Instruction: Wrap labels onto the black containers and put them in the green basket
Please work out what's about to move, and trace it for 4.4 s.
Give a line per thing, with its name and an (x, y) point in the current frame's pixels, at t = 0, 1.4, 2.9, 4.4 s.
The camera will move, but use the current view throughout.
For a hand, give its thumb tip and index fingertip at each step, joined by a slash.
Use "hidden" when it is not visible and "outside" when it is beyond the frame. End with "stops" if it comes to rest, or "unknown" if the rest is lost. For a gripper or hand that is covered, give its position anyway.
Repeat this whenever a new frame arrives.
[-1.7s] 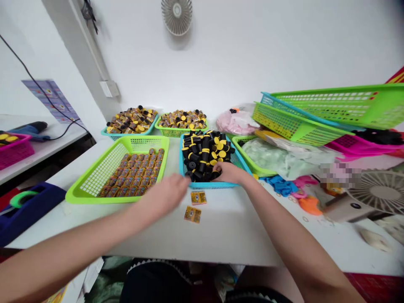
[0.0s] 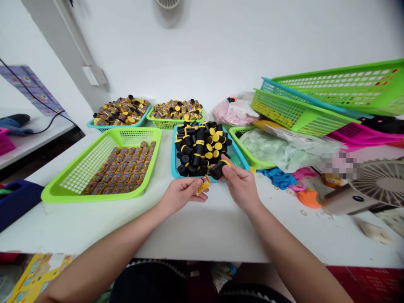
black container with yellow lid: (219, 169) (206, 185) (194, 186) hidden
yellow printed label sleeve: (203, 187) (199, 191) (186, 191) hidden
left hand: (204, 180)/(207, 188) (209, 197)/(182, 157) (203, 197)/(197, 170) (151, 132)/(148, 137)
right hand: (223, 167)/(215, 175) (207, 190)/(200, 172) (199, 199)/(196, 188) (234, 159)/(238, 151)

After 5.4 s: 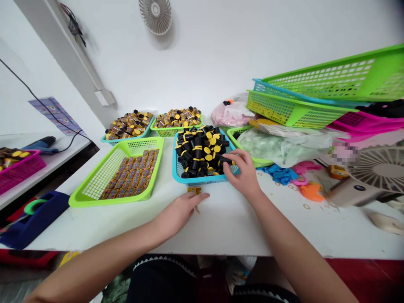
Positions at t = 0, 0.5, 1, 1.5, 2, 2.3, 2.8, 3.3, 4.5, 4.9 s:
black container with yellow lid: (226, 160) (213, 173) (210, 182) (206, 187) (202, 190) (197, 192) (194, 194) (193, 190) hidden hidden
yellow printed label sleeve: (194, 191) (203, 193) (202, 187) (197, 191) (197, 195) (199, 198) (195, 202) (190, 195) hidden hidden
left hand: (192, 207)/(210, 197) (205, 188)/(208, 196) (198, 189)/(205, 179) (204, 198)/(206, 181) (203, 202)/(189, 165) (204, 198)/(186, 164) (198, 193)/(188, 164) (204, 198)/(197, 171) unknown
right hand: (227, 163)/(224, 156) (215, 172)/(213, 166) (211, 183)/(209, 175) (209, 195)/(203, 179) (208, 194)/(201, 183) (198, 209)/(191, 178) (197, 202)/(189, 185) (197, 204)/(189, 191) (202, 169)/(209, 165) (209, 170)/(208, 163)

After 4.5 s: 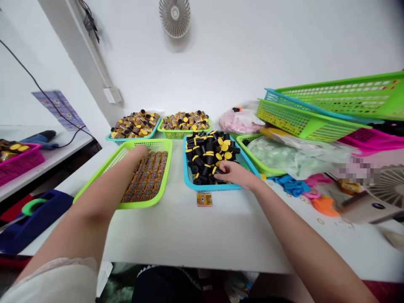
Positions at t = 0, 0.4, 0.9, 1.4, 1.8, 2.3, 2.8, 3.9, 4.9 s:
black container with yellow lid: (218, 173) (227, 175) (227, 179) (227, 178) (242, 172) (223, 184) (217, 188) (208, 198) (209, 194)
yellow printed label sleeve: (204, 199) (207, 199) (210, 211) (204, 230) (220, 191) (215, 192) (209, 191) (209, 202) (205, 198)
right hand: (214, 177)/(221, 173) (223, 178)/(223, 172) (224, 182)/(224, 177) (224, 182)/(225, 177) (242, 172)/(239, 163) (222, 186)/(216, 176) (221, 194)/(219, 185) (212, 208)/(208, 194) (213, 211)/(216, 199)

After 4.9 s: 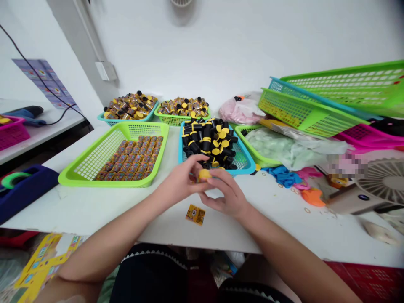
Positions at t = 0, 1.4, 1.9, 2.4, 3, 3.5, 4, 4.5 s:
black container with yellow lid: hidden (236, 150) (234, 151) (227, 153) (220, 167) (215, 169) (207, 174) (203, 173)
yellow printed label sleeve: (195, 215) (195, 215) (193, 225) (206, 162) (208, 176) (199, 170) (198, 176) (200, 176)
left hand: (211, 187)/(209, 161) (151, 125)/(149, 121) (191, 258)/(203, 237) (215, 169)/(207, 162) (208, 178)/(206, 186) (208, 175)/(205, 162) (206, 184)/(199, 149) (211, 182)/(181, 143)
right hand: (206, 192)/(210, 179) (233, 153)/(239, 144) (231, 154)/(236, 147) (231, 158)/(232, 148) (228, 169)/(222, 160) (219, 174)/(216, 162) (210, 179)/(208, 169) (208, 186)/(209, 167)

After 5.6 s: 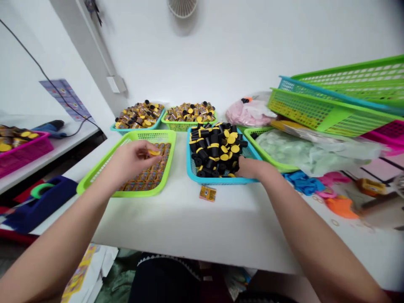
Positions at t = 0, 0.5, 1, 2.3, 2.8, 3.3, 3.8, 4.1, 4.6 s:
black container with yellow lid: hidden (256, 156) (272, 158) (251, 163) (236, 184) (230, 185) (228, 182) (224, 188) (220, 191)
yellow printed label sleeve: (208, 194) (208, 194) (208, 194) (222, 194) (219, 191) (220, 191) (214, 185) (208, 189) (207, 192)
left hand: (163, 157)/(157, 155) (145, 138)/(141, 136) (156, 134)/(155, 132) (229, 198)/(225, 196) (218, 194)/(224, 195) (219, 193)/(225, 197) (224, 192)/(222, 192) (223, 198)/(218, 187) (217, 195)/(212, 185)
right hand: (234, 171)/(236, 165) (246, 159)/(249, 153) (262, 156)/(267, 153) (253, 164)/(255, 153) (240, 177)/(231, 174) (233, 179)/(228, 175) (225, 183)/(225, 174) (219, 194)/(221, 183) (213, 201)/(224, 194)

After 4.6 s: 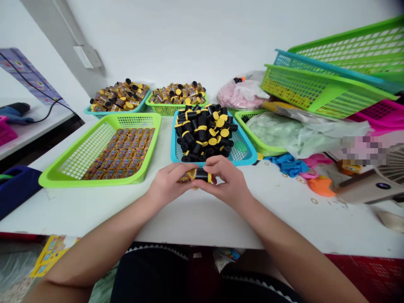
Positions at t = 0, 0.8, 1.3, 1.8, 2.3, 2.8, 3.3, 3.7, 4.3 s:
black container with yellow lid: (203, 175) (205, 175) (194, 173) (190, 178) (196, 177) (199, 175) (195, 171) (151, 155) hidden
yellow printed label sleeve: (189, 176) hidden hidden (187, 182) (194, 180) (197, 178) (189, 176) (146, 158) hidden
left hand: (200, 179)/(196, 170) (204, 186)/(207, 162) (208, 181)/(193, 153) (206, 188)/(194, 156) (204, 203)/(200, 155) (206, 194)/(199, 155) (206, 182)/(194, 161) (161, 160)/(157, 153) (139, 166)/(142, 164)
right hand: (195, 185)/(206, 177) (201, 169)/(207, 167) (198, 187)/(190, 171) (196, 187)/(189, 177) (200, 185)/(197, 170) (199, 186)/(197, 167) (199, 182)/(191, 169) (192, 156)/(194, 133) (217, 143)/(216, 133)

